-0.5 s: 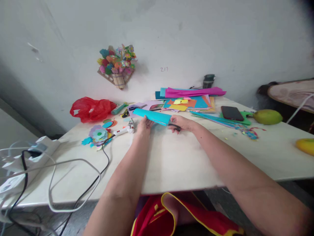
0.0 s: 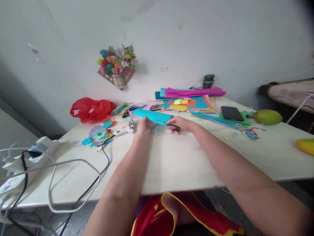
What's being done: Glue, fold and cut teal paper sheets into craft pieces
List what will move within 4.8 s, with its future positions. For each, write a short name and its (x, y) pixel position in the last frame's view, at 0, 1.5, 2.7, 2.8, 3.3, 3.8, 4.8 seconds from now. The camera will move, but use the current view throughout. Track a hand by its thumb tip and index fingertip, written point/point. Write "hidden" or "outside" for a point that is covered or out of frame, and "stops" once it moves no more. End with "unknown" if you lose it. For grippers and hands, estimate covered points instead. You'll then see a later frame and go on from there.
right hand: (166, 128)/(164, 126) (166, 128)/(167, 131) stops

